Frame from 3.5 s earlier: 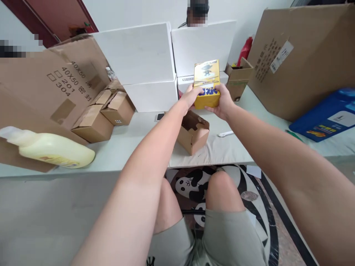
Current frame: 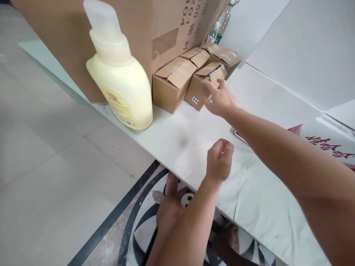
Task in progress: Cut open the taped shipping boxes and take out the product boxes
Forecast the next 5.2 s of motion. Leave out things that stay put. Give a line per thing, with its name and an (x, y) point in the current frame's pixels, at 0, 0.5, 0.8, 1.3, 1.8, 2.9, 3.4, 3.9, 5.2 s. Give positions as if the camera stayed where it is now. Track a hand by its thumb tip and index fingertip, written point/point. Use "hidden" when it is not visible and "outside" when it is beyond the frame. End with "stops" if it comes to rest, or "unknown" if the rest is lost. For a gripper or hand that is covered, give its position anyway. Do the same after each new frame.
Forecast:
narrow brown cardboard shipping box: (204, 84) (220, 110) (270, 185) (280, 207) (331, 250) (349, 261) (347, 240) (335, 235) (320, 230)
white utility knife: (339, 234) (339, 234) (339, 234) (337, 231) outside outside outside hidden (322, 222)
left hand: (231, 143)/(232, 152) (214, 138)/(211, 140) (270, 160)/(256, 151) (310, 190)/(276, 169) (335, 220)/(300, 206) (342, 231)/(309, 215) (344, 236)/(319, 219) (335, 234)/(312, 218) outside
right hand: (207, 102)/(208, 85) (239, 131)/(239, 119) (313, 221)/(312, 210) (321, 232)/(330, 233) outside outside outside outside outside

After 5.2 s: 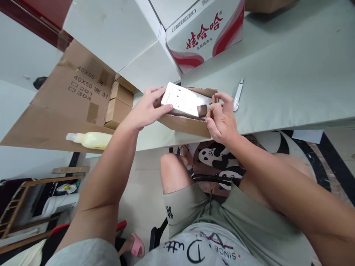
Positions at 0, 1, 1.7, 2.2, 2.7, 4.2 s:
narrow brown cardboard shipping box: (190, 117) (190, 115) (161, 109) (161, 109) (161, 109) (186, 100)
white Super Meal product box: (186, 102) (160, 91) (169, 127) (174, 171) (176, 40) (207, 27)
left hand: (172, 109)/(171, 93) (138, 121)/(126, 88) unknown
right hand: (203, 120)/(203, 112) (215, 106)/(212, 104) (215, 134)/(204, 116) (182, 181)/(195, 133) (181, 16)/(183, 28) (217, 72)/(220, 78)

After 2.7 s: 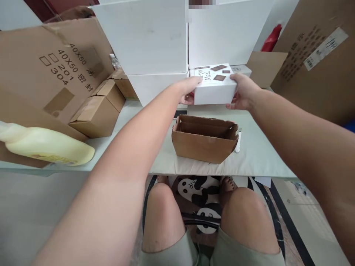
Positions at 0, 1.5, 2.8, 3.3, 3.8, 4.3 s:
narrow brown cardboard shipping box: (205, 138) (215, 134) hidden (245, 92) stops
taped brown cardboard shipping box: (95, 117) (95, 117) (95, 117) (95, 117) (95, 117) (109, 116)
white Super Meal product box: (214, 84) (241, 88) hidden hidden hidden hidden
right hand: (232, 74)/(228, 81) (243, 120)/(237, 123) unknown

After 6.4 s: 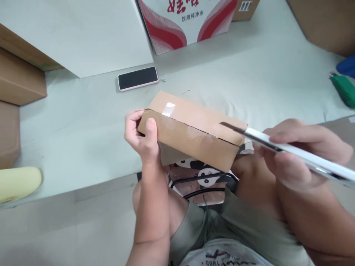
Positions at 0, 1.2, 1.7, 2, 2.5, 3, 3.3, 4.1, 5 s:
taped brown cardboard shipping box: (191, 133) (193, 134) (192, 134) (198, 135) (207, 134) (208, 133) (207, 133) (206, 133) (204, 133)
white utility knife: hidden hidden (320, 149) (314, 138) (234, 139) (230, 139) (237, 143) (228, 139) (237, 139)
left hand: (151, 120)/(147, 116) (159, 116)/(155, 110) (159, 117)/(155, 111) (159, 120)/(155, 114) (164, 120)/(162, 115) stops

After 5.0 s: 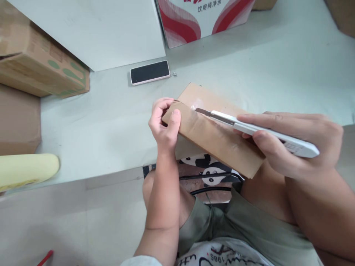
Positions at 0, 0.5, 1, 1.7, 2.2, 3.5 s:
taped brown cardboard shipping box: (214, 130) (216, 130) (221, 131) (228, 135) (239, 127) (235, 135)
white and teal lint remover box: hidden hidden (218, 128) (223, 135) (234, 138) hidden
white utility knife: (261, 133) (267, 133) (346, 83) (259, 90) stops
left hand: (178, 111)/(175, 107) (176, 111)/(174, 106) (167, 113)/(161, 108) (176, 117)/(161, 127) (195, 128)/(180, 135) (215, 156)/(210, 160)
right hand: (247, 133)/(229, 125) (252, 133)/(231, 126) (307, 97)/(297, 87) (286, 120)/(267, 90) (274, 106)/(274, 107) (267, 106)/(263, 91)

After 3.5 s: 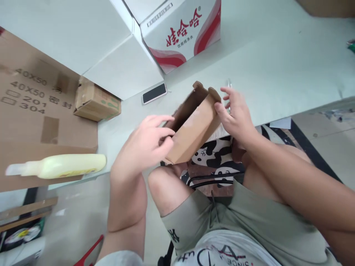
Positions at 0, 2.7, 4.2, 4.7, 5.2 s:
taped brown cardboard shipping box: (191, 126) (177, 77) (181, 83) stops
white and teal lint remover box: hidden (182, 84) hidden (136, 27) (165, 4)
left hand: (168, 137)/(175, 143) (198, 104)/(193, 71) unknown
right hand: (213, 103)/(218, 92) (184, 129)/(184, 108) (190, 138)/(198, 96) unknown

